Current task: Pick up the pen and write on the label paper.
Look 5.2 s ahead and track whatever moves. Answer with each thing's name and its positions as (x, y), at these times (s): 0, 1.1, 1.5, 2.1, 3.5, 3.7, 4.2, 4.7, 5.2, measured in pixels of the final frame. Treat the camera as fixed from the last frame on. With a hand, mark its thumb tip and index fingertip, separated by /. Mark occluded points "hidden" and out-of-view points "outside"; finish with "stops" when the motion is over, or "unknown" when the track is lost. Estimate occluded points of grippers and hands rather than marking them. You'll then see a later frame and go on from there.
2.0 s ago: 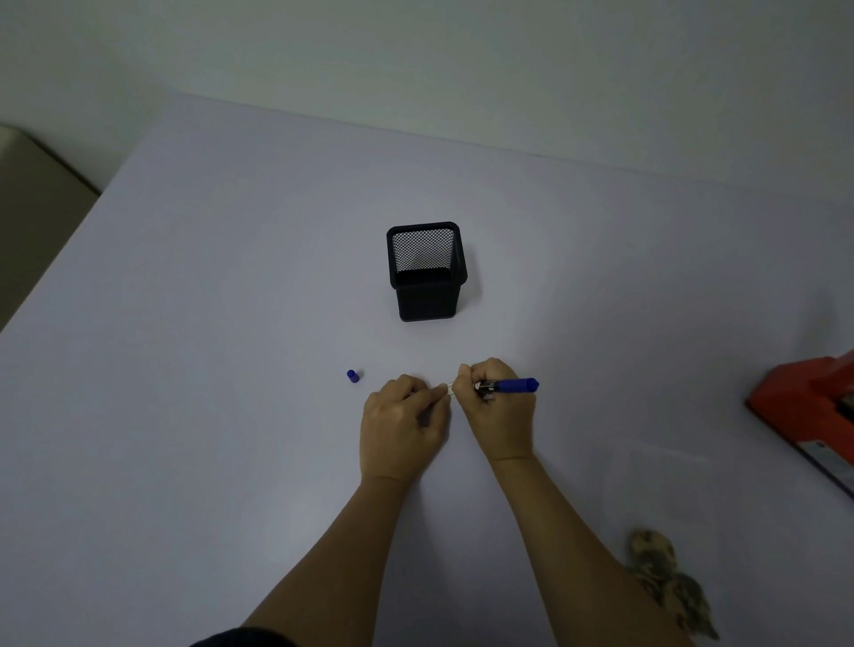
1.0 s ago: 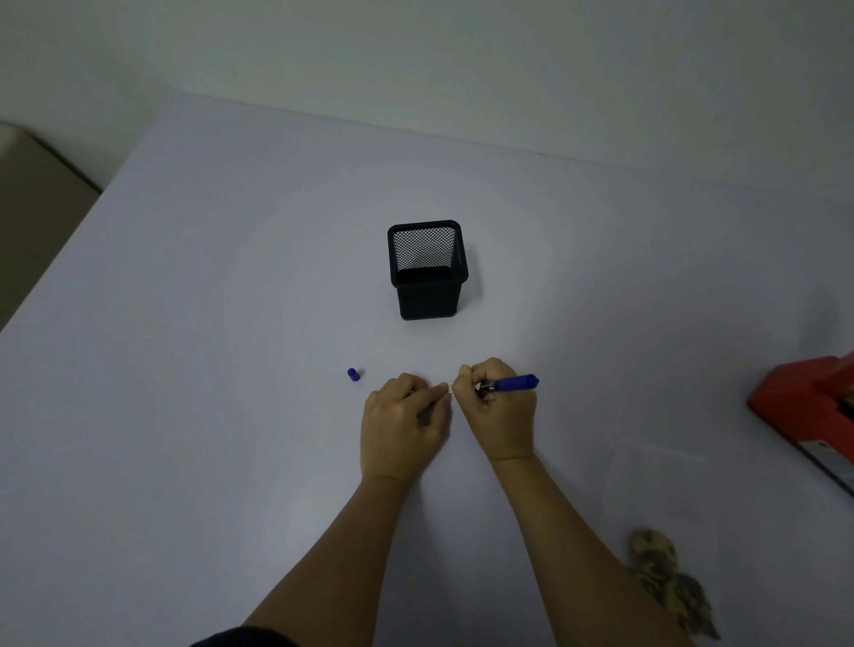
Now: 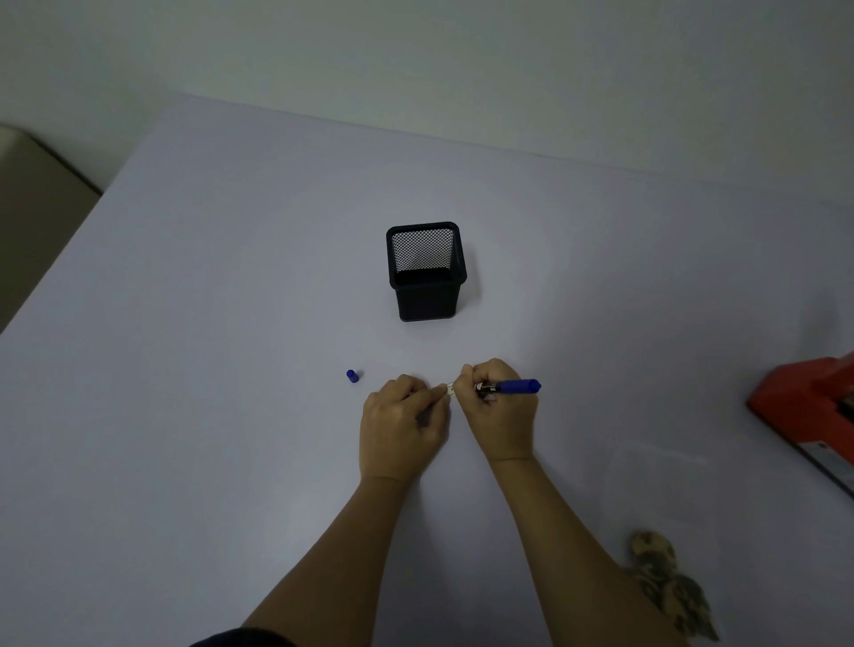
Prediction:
blue marker pen: (502, 387) (501, 385) (556, 369) (586, 397) (647, 429) (632, 409) (568, 369) (504, 328) (427, 255)
small blue pen cap: (352, 376) (352, 376) (352, 376) (352, 376) (418, 440) (432, 395) (444, 376) (418, 349) hidden
left hand: (445, 396)/(441, 394) (446, 395)/(442, 392) (444, 395)/(443, 384) (439, 397)/(441, 389) (398, 415)/(415, 432) (403, 389)/(424, 388) (416, 356)/(433, 353) (399, 324)/(420, 334) (398, 294)/(390, 249)
right hand: (469, 367)/(472, 387) (468, 364)/(474, 384) (524, 341)/(520, 361) (596, 370)/(560, 380) (620, 377)/(622, 417) (605, 359)/(606, 392) (545, 335)/(545, 353) (492, 293)/(495, 307) (427, 222)/(444, 213)

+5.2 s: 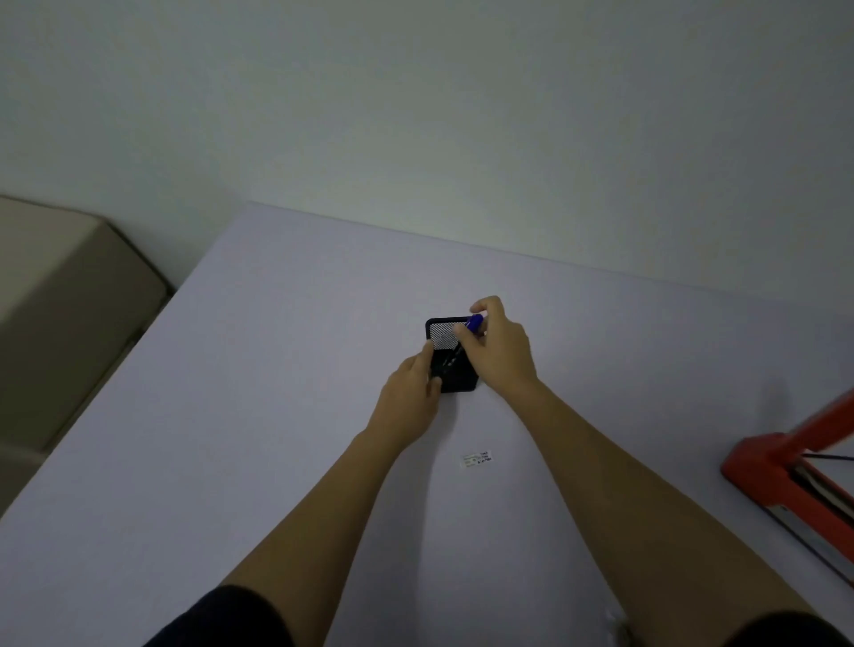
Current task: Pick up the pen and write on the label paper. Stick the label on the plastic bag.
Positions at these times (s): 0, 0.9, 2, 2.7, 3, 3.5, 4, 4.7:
small white label: (476, 459) (476, 459) (674, 626) outside outside outside outside outside
left hand: (435, 376)/(428, 339) (462, 479)/(458, 459) (646, 630)/(680, 614) outside (675, 643)/outside outside outside outside
right hand: (459, 322)/(472, 315) (492, 463)/(490, 435) (694, 638)/(694, 610) outside outside outside/(760, 644) outside outside

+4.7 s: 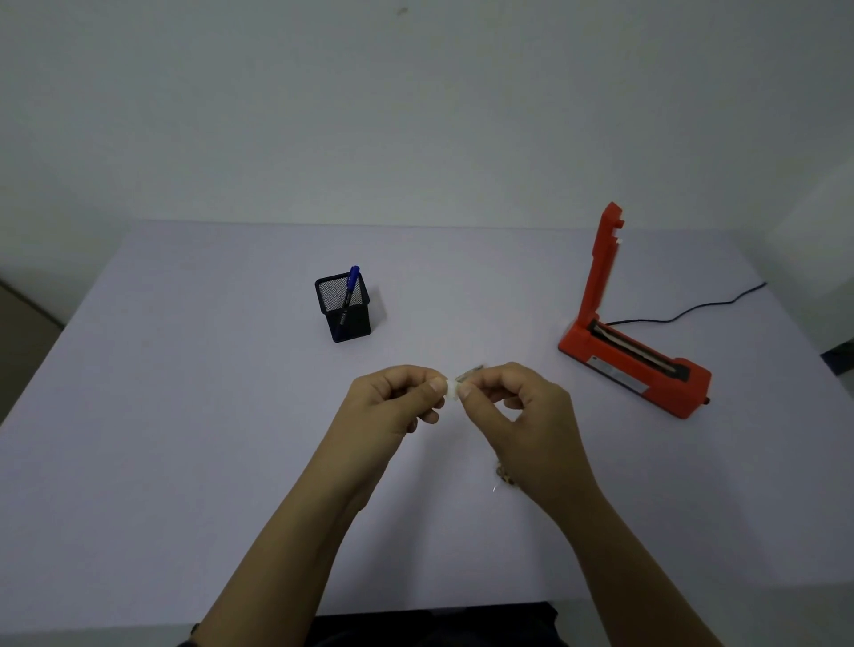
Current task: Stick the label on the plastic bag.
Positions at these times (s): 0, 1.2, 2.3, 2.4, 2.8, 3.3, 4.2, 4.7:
small white label: (470, 374) (500, 403) (519, 403) stops
white label backing strip: (451, 388) (366, 393) stops
left hand: (435, 380)/(449, 385) (476, 423)/(495, 411) (502, 402)/(505, 407) (502, 401)/(506, 405) (506, 401)/(507, 401) (503, 404)/(506, 405) (502, 418)/(503, 409) (500, 417)/(499, 406)
right hand: (461, 387)/(461, 390) (508, 417)/(507, 421) (530, 407)/(527, 401) (530, 407)/(528, 403) (532, 405)/(531, 404) (533, 404)/(531, 404) (543, 425)/(527, 408) (541, 421)/(527, 405)

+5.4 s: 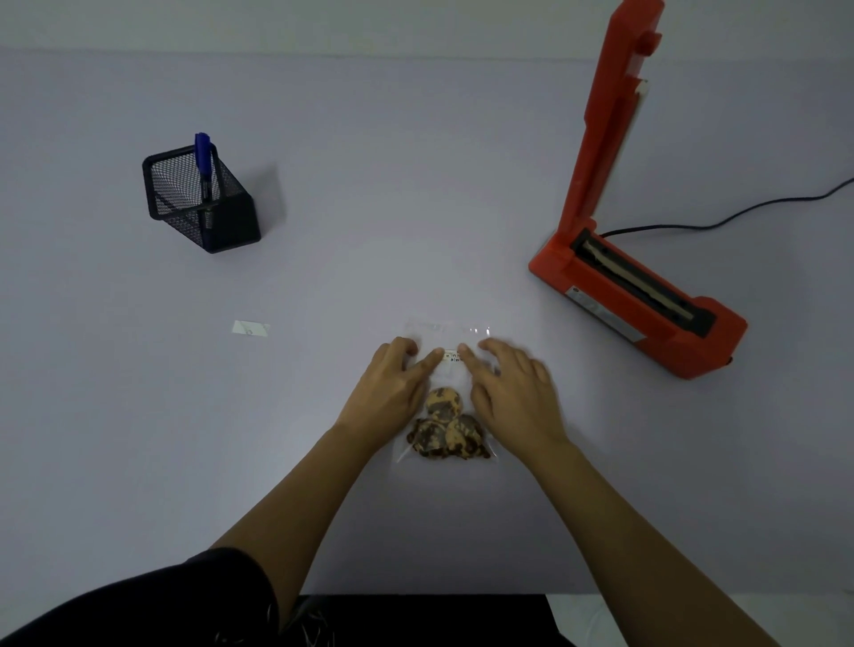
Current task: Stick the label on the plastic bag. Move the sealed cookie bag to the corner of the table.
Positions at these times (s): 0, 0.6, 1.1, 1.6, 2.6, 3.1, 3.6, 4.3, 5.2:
blue marker pen: (205, 177) (205, 177) (205, 177) (205, 177) (205, 177) (205, 177) (317, 11) stops
small white label: (452, 355) (452, 355) (425, 317) (394, 126) (396, 81) stops
clear plastic bag of cookies: (447, 402) (447, 402) (411, 366) (384, 171) (391, 115) stops
black mesh pen holder: (201, 199) (201, 199) (201, 199) (201, 199) (201, 199) (212, 183) (314, 47) stops
left hand: (423, 370)/(430, 348) (408, 354)/(398, 320) (367, 329)/(372, 335) (337, 134)/(343, 142) (301, 54)/(277, 30) (238, 166)/(165, 122) (342, 25)/outside (276, 186)/(261, 153) (237, 321)/(222, 315)
right hand: (481, 380)/(469, 349) (493, 375)/(505, 343) (413, 409)/(468, 355) (393, 196)/(440, 152) (399, 130)/(433, 102) (432, 166)/(454, 155) (431, 173)/(454, 156) (395, 220)/(425, 199) (319, 303)/(348, 268)

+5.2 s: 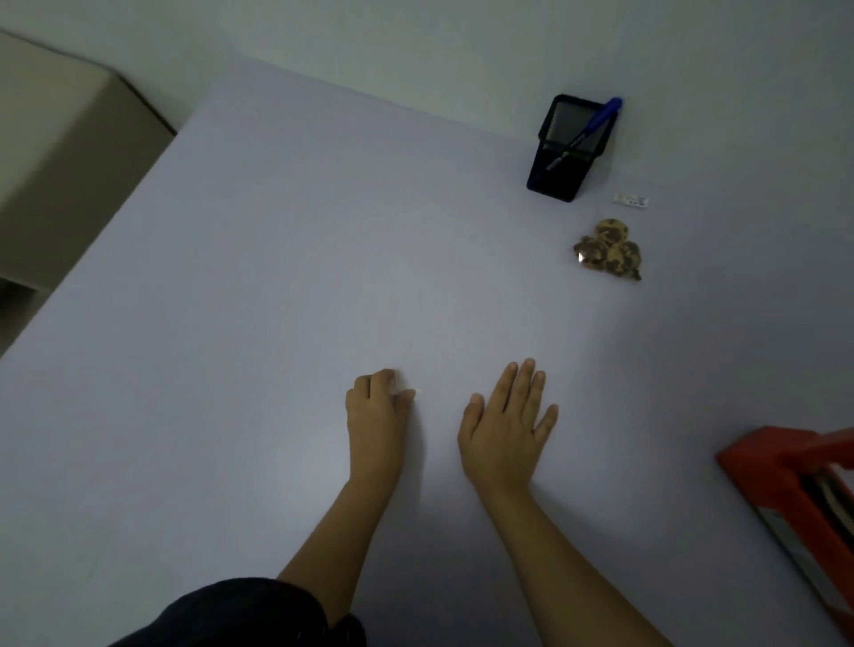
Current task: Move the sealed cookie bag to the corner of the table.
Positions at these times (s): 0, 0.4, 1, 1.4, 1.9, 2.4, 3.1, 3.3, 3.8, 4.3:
white label backing strip: (404, 388) (390, 398) outside (96, 621) (234, 540) hidden hidden hidden hidden hidden
red heat sealer: (807, 514) (807, 514) (807, 514) (807, 514) (807, 514) (807, 514) (807, 514) (807, 514) (807, 514) outside
left hand: (403, 388)/(391, 373) (384, 400)/(379, 405) outside (93, 632)/(94, 631) (230, 547)/(234, 548) (198, 560)/(201, 567) outside (36, 602)/outside (766, 478)/(771, 432) outside
right hand: (481, 400)/(518, 372) (474, 397)/(505, 368) outside/(62, 633) (167, 602)/(195, 575) (285, 520)/(305, 504) (254, 536)/(280, 514) outside/(38, 529) outside/(464, 615) outside outside

